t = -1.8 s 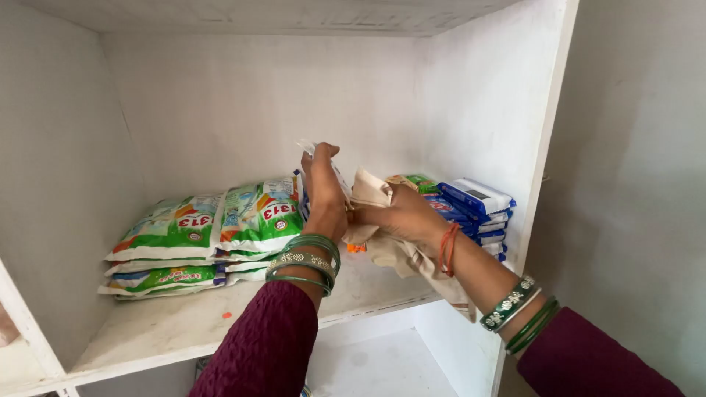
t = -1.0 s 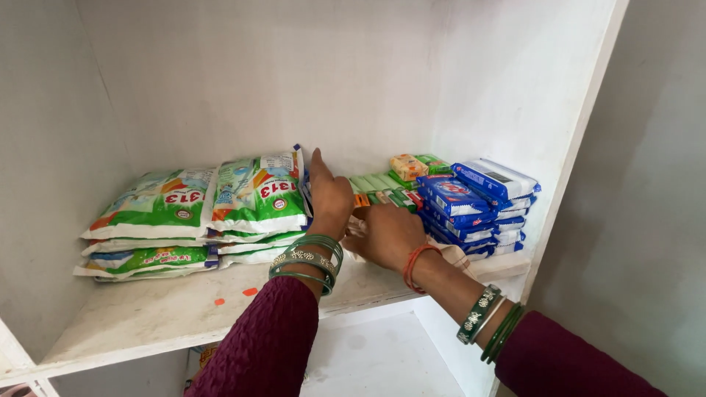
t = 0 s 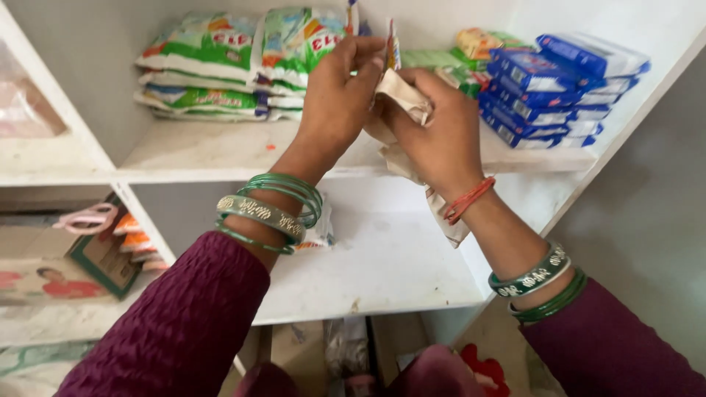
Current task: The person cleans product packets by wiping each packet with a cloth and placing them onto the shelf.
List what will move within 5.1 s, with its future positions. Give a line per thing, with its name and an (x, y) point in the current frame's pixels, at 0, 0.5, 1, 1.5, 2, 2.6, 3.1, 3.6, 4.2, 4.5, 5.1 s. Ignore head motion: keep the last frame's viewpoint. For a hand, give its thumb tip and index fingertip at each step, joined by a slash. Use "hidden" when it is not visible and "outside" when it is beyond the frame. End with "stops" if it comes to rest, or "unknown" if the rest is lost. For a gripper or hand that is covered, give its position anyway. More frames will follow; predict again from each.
beige wiping cloth: (403, 121) (306, 224) (314, 222) (314, 224) (315, 203) (341, 226) (332, 277) (339, 315) (344, 304) (376, 275) (403, 313)
white sunburst detergent packet: (320, 218) (320, 218) (288, 184) (287, 184) (290, 186) (328, 252) (322, 257) (326, 256) (324, 261) (323, 300) (348, 296)
left hand: (374, 61)/(377, 45) (272, 191)/(274, 185) (295, 200)/(280, 198) (288, 200)/(272, 201) (286, 185)/(284, 190) (301, 232)/(317, 241) (295, 259)/(323, 235) (303, 263)/(322, 249) (291, 272)/(317, 252) (305, 274)/(335, 253) (290, 267)/(347, 258)
right hand: (381, 103)/(384, 84) (291, 212)/(287, 194) (301, 188)/(305, 172) (300, 191)/(302, 174) (315, 180)/(315, 163) (327, 222)/(323, 201) (287, 295)/(274, 266) (294, 345)/(274, 317) (300, 334)/(281, 309) (294, 285)/(284, 262) (379, 261)/(369, 260)

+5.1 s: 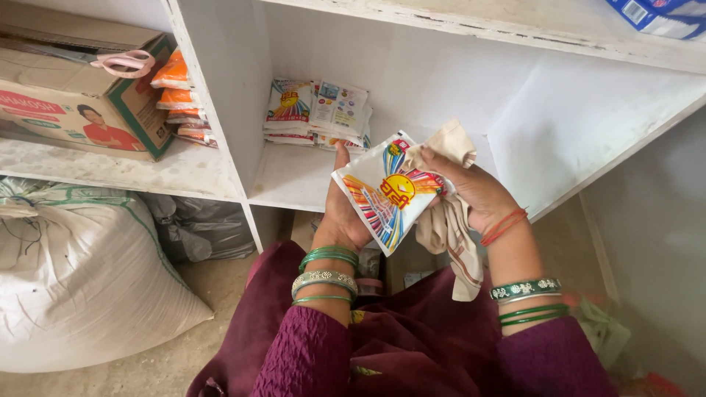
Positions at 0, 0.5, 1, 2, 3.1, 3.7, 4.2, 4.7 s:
beige wiping cloth: (447, 210) (397, 165) (351, 176) (370, 157) (401, 120) outside outside outside
white sunburst detergent packet: (388, 190) (377, 138) (368, 132) (351, 171) (388, 202) outside outside outside
left hand: (337, 144)/(397, 146) (354, 148)/(387, 135) (340, 157)/(373, 138) (338, 150)/(369, 132) (354, 135)/(414, 122) outside outside outside
right hand: (434, 149)/(419, 154) (393, 164)/(398, 145) (337, 187)/(328, 146) (382, 161)/(369, 120) (365, 145)/(337, 105) outside outside outside

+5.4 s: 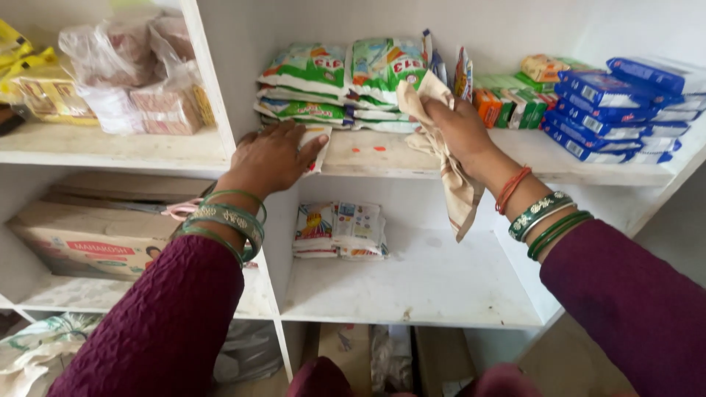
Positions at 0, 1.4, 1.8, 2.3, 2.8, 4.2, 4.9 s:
beige wiping cloth: (441, 149) (397, 239) (397, 241) (405, 216) (407, 237) (434, 225) (462, 280)
white sunburst detergent packet: (312, 147) hidden hidden hidden hidden (286, 178) (286, 178)
white sunburst detergent packet: (357, 224) (357, 203) (361, 200) (393, 223) (394, 257) (439, 287) (438, 277)
left hand: (322, 138)/(302, 126) (358, 214)/(342, 201) (365, 212)/(354, 206) (379, 208)/(395, 206) (383, 247)/(404, 230) (404, 265)/(448, 256) (401, 267)/(404, 245)
right hand: (427, 101)/(413, 105) (385, 207)/(381, 209) (393, 208)/(385, 208) (406, 215)/(396, 217) (400, 235)/(396, 211) (437, 229)/(428, 235) (438, 268)/(435, 254)

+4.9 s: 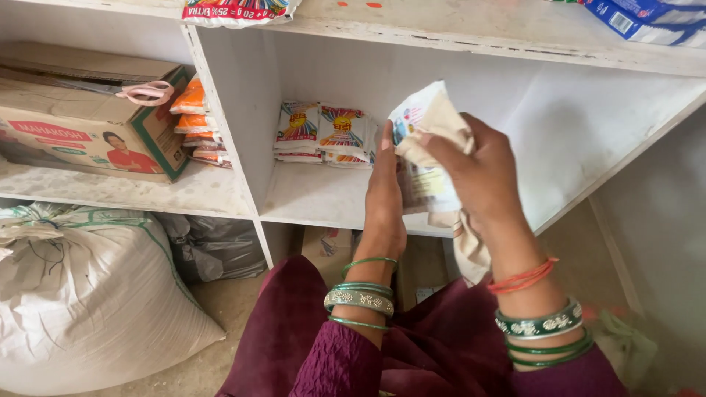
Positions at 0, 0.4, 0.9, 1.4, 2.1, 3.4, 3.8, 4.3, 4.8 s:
beige wiping cloth: (450, 154) (365, 146) (340, 168) (373, 160) (406, 126) (412, 24) (348, 52) (348, 51) (379, 43)
white sunburst detergent packet: (422, 152) (384, 195) (379, 138) (361, 141) (378, 148) outside outside outside outside
left hand: (382, 143)/(388, 127) (362, 153)/(398, 133) (353, 159)/(383, 140) (351, 146)/(379, 136) (333, 125)/(387, 99) outside outside outside outside
right hand: (423, 137)/(423, 125) (366, 144)/(365, 109) (353, 168)/(351, 131) (386, 179)/(382, 139) (413, 125)/(415, 111) outside outside outside outside

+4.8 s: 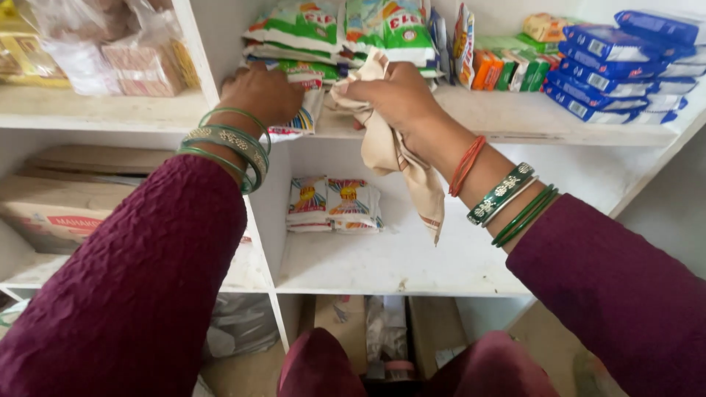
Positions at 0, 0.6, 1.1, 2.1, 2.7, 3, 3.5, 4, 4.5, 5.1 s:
beige wiping cloth: (392, 143) (429, 209) (406, 223) (399, 228) (403, 228) (413, 199) (384, 221) (397, 247) (405, 225) (412, 222)
white sunburst detergent packet: (349, 198) (349, 198) (349, 198) (373, 188) (371, 195) (381, 220) (393, 289) (409, 356) (441, 396) (438, 384)
left hand: (297, 84)/(277, 82) (376, 189)/(388, 171) (362, 200)/(347, 187) (370, 192)/(343, 185) (358, 177)/(365, 173) (369, 192)/(377, 186) (369, 210)/(389, 199) (356, 218)/(386, 212) (372, 224)/(402, 204) (381, 228)/(412, 214)
right hand: (343, 87)/(349, 88) (394, 171)/(393, 173) (386, 192)/(387, 190) (377, 201)/(376, 197) (383, 205)/(380, 203) (410, 167)/(409, 163) (376, 228)/(374, 202) (394, 261)/(386, 228) (407, 223)/(404, 202) (411, 224)/(404, 207)

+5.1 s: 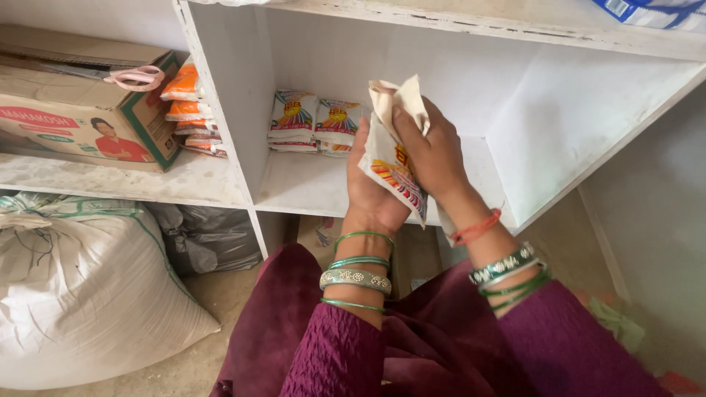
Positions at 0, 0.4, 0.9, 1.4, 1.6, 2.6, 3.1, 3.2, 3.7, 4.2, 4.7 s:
beige wiping cloth: (397, 110) (382, 159) (449, 180) (468, 147) (438, 93) (361, 158) (380, 104) (380, 119) (437, 37) outside outside
white sunburst detergent packet: (392, 168) (399, 128) (399, 165) (392, 152) (414, 110) (335, 144) (369, 162) (358, 152) (416, 127) outside outside
left hand: (361, 122)/(398, 108) (365, 140)/(393, 127) (348, 126)/(399, 114) (348, 143)/(382, 125) (347, 156)/(379, 144) (330, 136)/(353, 109) (353, 131)/(384, 110) (342, 121)/(372, 99) (384, 69)/(442, 44) outside outside
right hand: (396, 109)/(390, 94) (334, 150)/(323, 135) (432, 120)/(418, 130) (438, 100)/(437, 94) (416, 95)/(435, 79) (366, 164)/(344, 124) (385, 101)/(367, 76) (383, 126)/(367, 89) (436, 42)/outside outside outside

